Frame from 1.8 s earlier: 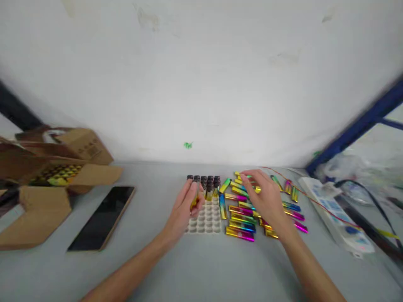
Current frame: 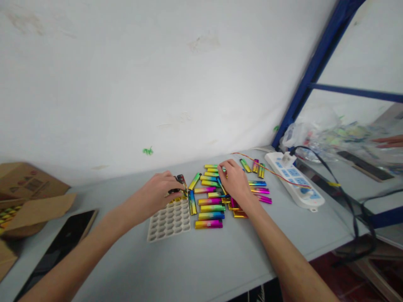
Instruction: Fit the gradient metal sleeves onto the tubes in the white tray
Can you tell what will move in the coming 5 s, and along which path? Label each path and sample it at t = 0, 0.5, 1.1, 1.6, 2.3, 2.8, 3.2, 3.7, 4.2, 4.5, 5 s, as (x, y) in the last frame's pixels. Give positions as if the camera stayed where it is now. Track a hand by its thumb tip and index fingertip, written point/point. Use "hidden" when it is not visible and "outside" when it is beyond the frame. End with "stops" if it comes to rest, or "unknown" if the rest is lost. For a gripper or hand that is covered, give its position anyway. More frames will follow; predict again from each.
blue-gold gradient lighter: hidden hidden hidden hidden (221, 171) (185, 198) (175, 210) (158, 208) (151, 208) (130, 202) (144, 207)
left hand: (186, 191)/(187, 193) (182, 194)/(189, 183) (169, 199)/(155, 174) (171, 201)/(152, 173) (162, 197)/(146, 173) (177, 206)/(184, 204) (179, 210)/(184, 213) (163, 196)/(168, 208) (154, 195)/(154, 214) (133, 189)/(143, 196) (149, 209)/(154, 206)
right hand: (220, 166)/(218, 169) (221, 166)/(219, 167) (220, 175)/(220, 176) (220, 181)/(221, 179) (216, 174)/(219, 171) (186, 194)/(193, 189) (188, 188)/(187, 191) (196, 181)/(195, 179) (194, 185)/(193, 182) (195, 185)/(193, 182) (179, 234)/(177, 220)

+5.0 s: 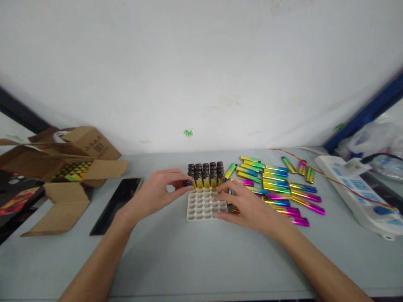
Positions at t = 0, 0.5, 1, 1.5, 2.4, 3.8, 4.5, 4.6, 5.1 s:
blue-gold gradient lighter: hidden hidden hidden hidden (264, 175) (203, 195) (202, 193) (202, 192) (188, 175)
left hand: (193, 187)/(195, 186) (196, 190)/(197, 188) (193, 188)/(197, 181) (190, 180)/(181, 179) (184, 174)/(176, 194) (209, 181)/(209, 204) (212, 185)/(198, 200) (212, 186)/(198, 200) (199, 174)/(192, 181)
right hand: (217, 218)/(215, 204) (218, 222)/(216, 204) (218, 224)/(216, 202) (241, 180)/(240, 178) (256, 169)/(256, 172) (240, 176)/(244, 188) (238, 176)/(243, 189) (239, 177)/(244, 189) (235, 179)/(236, 187)

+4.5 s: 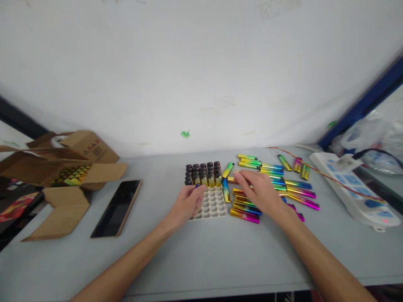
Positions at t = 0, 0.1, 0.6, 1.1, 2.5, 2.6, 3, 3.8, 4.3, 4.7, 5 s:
blue-gold gradient lighter: (200, 193) (199, 192) (186, 176) (178, 180) (195, 183) stops
blue-gold gradient lighter: hidden hidden hidden hidden hidden hidden (266, 176) (234, 185) (218, 200) (210, 192) (202, 196)
left hand: (210, 185)/(196, 200) (209, 186)/(197, 200) (196, 174)/(190, 181) (181, 163)/(189, 175) (199, 185)/(202, 176) (198, 184)/(201, 174) (190, 179)/(196, 174) (205, 188)/(208, 183) (224, 205)/(225, 203) (217, 195)/(216, 189) (209, 182)/(206, 202)
right hand: (235, 175)/(240, 188) (235, 176)/(240, 187) (232, 178)/(233, 186) (220, 194)/(220, 195) (217, 197)/(215, 198) (221, 193)/(219, 194) (257, 179)/(256, 179) (241, 186)/(239, 184) (225, 188)/(229, 188) (239, 173)/(238, 179) (236, 176)/(237, 182)

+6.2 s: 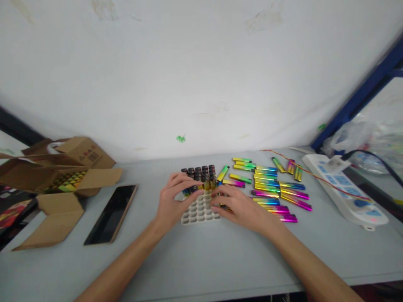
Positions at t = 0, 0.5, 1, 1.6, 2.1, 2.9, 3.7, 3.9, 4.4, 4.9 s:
blue-gold gradient lighter: (221, 195) (221, 195) (221, 195) (221, 195) (221, 195) (221, 195) (223, 184) (227, 176) (201, 192) (193, 196)
left hand: (202, 190)/(202, 185) (203, 188)/(203, 184) (203, 188)/(204, 184) (205, 189)/(206, 186) (204, 187)/(205, 184) (197, 189)/(200, 186) (207, 207)/(199, 225) (205, 201)/(204, 213) (200, 189)/(203, 189) (196, 182)/(193, 205)
right hand: (212, 210)/(211, 208) (215, 204)/(214, 204) (218, 196)/(219, 197) (221, 192)/(221, 194) (223, 190)/(221, 192) (233, 183)/(232, 179) (226, 189)/(222, 183) (228, 181)/(225, 174) (208, 200)/(216, 201) (226, 183)/(224, 187)

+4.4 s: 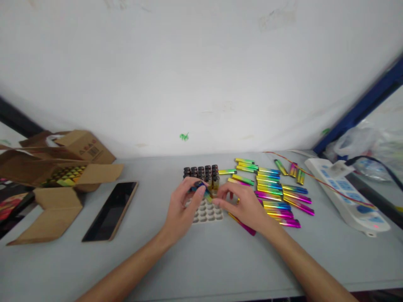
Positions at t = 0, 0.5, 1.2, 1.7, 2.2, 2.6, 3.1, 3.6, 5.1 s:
blue-gold gradient lighter: (205, 192) (197, 196) (195, 196) (210, 185) stops
blue-gold gradient lighter: hidden hidden hidden hidden hidden hidden hidden (272, 183) (197, 199)
left hand: (204, 189)/(207, 189) (200, 182)/(196, 205) (199, 182)/(202, 190) (217, 188)/(215, 183) (213, 189)/(211, 182) (209, 189)/(214, 180) (192, 184)/(196, 172) (189, 184)/(192, 174) (200, 183)/(197, 208)
right hand: (212, 200)/(219, 201) (230, 184)/(228, 188) (225, 192)/(222, 195) (207, 233)/(208, 218) (209, 224)/(208, 216) (218, 204)/(221, 206) (279, 167)/(270, 166) (273, 187)/(273, 184) (225, 195)/(220, 195)

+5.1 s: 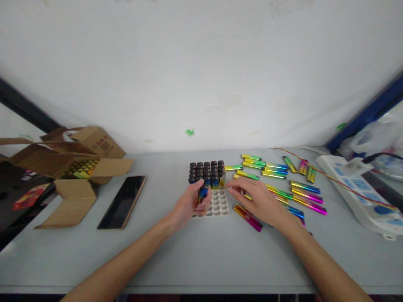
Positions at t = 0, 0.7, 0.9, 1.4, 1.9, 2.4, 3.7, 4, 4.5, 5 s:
blue-gold gradient lighter: (203, 194) (201, 192) (205, 178) (221, 181) stops
blue-gold gradient lighter: hidden hidden hidden hidden hidden hidden (221, 193) (204, 183) (198, 188) (197, 187)
left hand: (206, 178)/(203, 203) (207, 179)/(210, 186) (208, 175)/(213, 177) (222, 182)/(224, 178) (222, 184)/(229, 176) (198, 174)/(205, 161) (224, 201)/(223, 203) (211, 188)/(208, 186) (202, 173)/(202, 196) (199, 176)/(199, 195)
right hand: (231, 191)/(226, 191) (225, 202)/(223, 202) (223, 213)/(223, 209) (223, 218)/(219, 208) (221, 215)/(220, 207) (256, 171)/(258, 184) (222, 192)/(219, 180) (227, 179)/(239, 192) (221, 190)/(235, 206) (219, 192)/(234, 207)

